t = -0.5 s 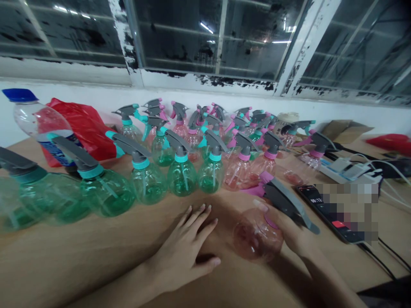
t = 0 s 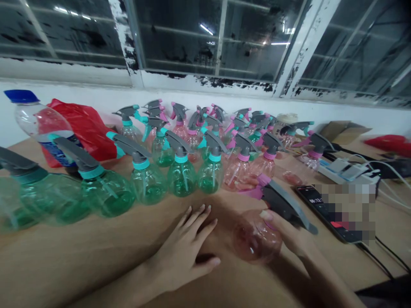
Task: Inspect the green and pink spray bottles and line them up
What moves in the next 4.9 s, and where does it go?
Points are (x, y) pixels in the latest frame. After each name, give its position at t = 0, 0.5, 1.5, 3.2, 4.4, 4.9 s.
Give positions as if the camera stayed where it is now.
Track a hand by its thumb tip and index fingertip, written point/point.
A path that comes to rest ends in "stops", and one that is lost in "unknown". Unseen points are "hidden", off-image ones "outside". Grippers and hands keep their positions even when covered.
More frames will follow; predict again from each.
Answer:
pink spray bottle: (260, 230) (262, 231) (294, 171) (286, 170) stops
pink spray bottle: (308, 165) (308, 165) (308, 165) (311, 208) (204, 246) (206, 239)
left hand: (216, 260)/(217, 223) (217, 259)/(218, 223) (254, 245)/(266, 224) (251, 257)/(264, 220) (181, 280)/(179, 217) (181, 278)/(183, 219)
right hand: (256, 213)/(254, 207) (252, 223)/(256, 215) (295, 160)/(297, 156) (331, 191)/(324, 186) (188, 221)/(185, 210) (187, 214)/(184, 204)

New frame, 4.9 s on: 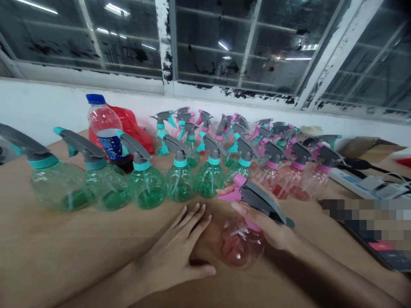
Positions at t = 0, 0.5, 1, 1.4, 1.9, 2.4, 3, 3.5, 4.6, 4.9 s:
pink spray bottle: (244, 235) (237, 223) (237, 220) (237, 218) (236, 216) (238, 214) stops
right hand: (233, 206)/(227, 197) (231, 198)/(223, 186) unknown

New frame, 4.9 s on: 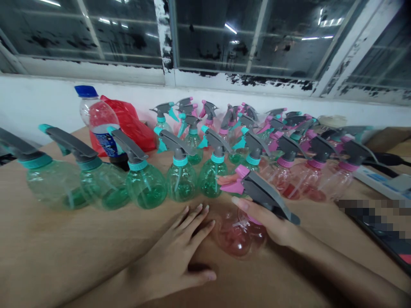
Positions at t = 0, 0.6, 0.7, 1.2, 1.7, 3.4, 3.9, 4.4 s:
pink spray bottle: (243, 227) (243, 227) (243, 227) (244, 227) (244, 227) (354, 169) (362, 178) (362, 178)
right hand: (233, 201)/(230, 193) (233, 202)/(228, 191) (234, 199)/(227, 191) (233, 207)/(230, 183) (233, 221)/(237, 178) (372, 159)/(366, 154) (371, 212)/(354, 202) (217, 224)/(207, 217)

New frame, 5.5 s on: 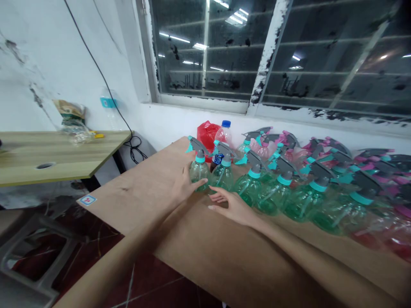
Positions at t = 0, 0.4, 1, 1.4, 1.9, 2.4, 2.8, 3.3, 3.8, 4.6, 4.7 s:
green spray bottle: (199, 171) (201, 169) (205, 188) (245, 207) (354, 242) (383, 245) (385, 237) (378, 237) (380, 237) (382, 238) (378, 237)
left hand: (203, 177)/(195, 164) (206, 176)/(195, 161) (211, 197)/(199, 178) (248, 221)/(234, 190) (367, 275)/(326, 218) (320, 249)/(311, 220) (317, 268)/(309, 232) (320, 271)/(309, 233) stops
right hand: (211, 208)/(209, 187) (215, 208)/(210, 188) (259, 217)/(250, 213) (281, 221)/(271, 217) (354, 228)/(348, 193) (358, 215)/(345, 200) (361, 213)/(349, 206) (357, 212)/(341, 195) unknown

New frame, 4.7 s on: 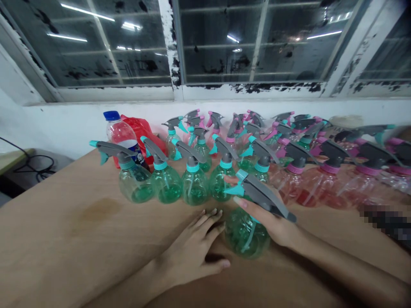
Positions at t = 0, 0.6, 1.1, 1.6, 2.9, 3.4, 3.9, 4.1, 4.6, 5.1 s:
green spray bottle: (249, 228) (249, 228) (249, 229) (250, 228) (249, 228) (249, 229) (249, 229) (249, 229) (251, 230) (204, 247)
left hand: (230, 268)/(227, 225) (228, 266)/(226, 226) (229, 266)/(227, 227) (229, 267)/(226, 225) (229, 266)/(226, 225) (229, 267)/(227, 226) (228, 266)/(227, 225) (228, 266)/(227, 225) (225, 266)/(227, 215) (222, 273)/(207, 214)
right hand: (237, 202)/(227, 188) (237, 203)/(225, 183) (239, 200)/(234, 202) (238, 204)/(228, 182) (237, 203)/(228, 184) (238, 204)/(227, 184) (237, 203)/(227, 189) (239, 202)/(234, 202) (238, 205)/(228, 187) (188, 221)/(184, 209)

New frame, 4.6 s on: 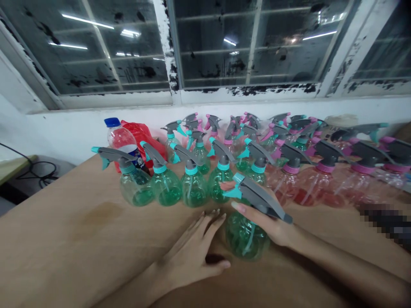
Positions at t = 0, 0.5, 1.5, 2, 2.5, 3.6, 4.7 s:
green spray bottle: (247, 230) (203, 247) (96, 197) (97, 191) stops
green spray bottle: (136, 184) (136, 184) (131, 192) (124, 228) (202, 251) (244, 235) (244, 232)
left hand: (224, 266)/(226, 216) (220, 273)/(206, 215) (98, 196)/(93, 185) (71, 233)/(63, 213) (203, 297)/(190, 241) (238, 283)/(229, 221) (233, 276)/(229, 222)
right hand: (235, 206)/(225, 188) (186, 222)/(182, 211) (101, 169)/(120, 164) (81, 203)/(106, 199) (176, 257)/(184, 230) (230, 209)/(222, 198) (229, 208)/(223, 194)

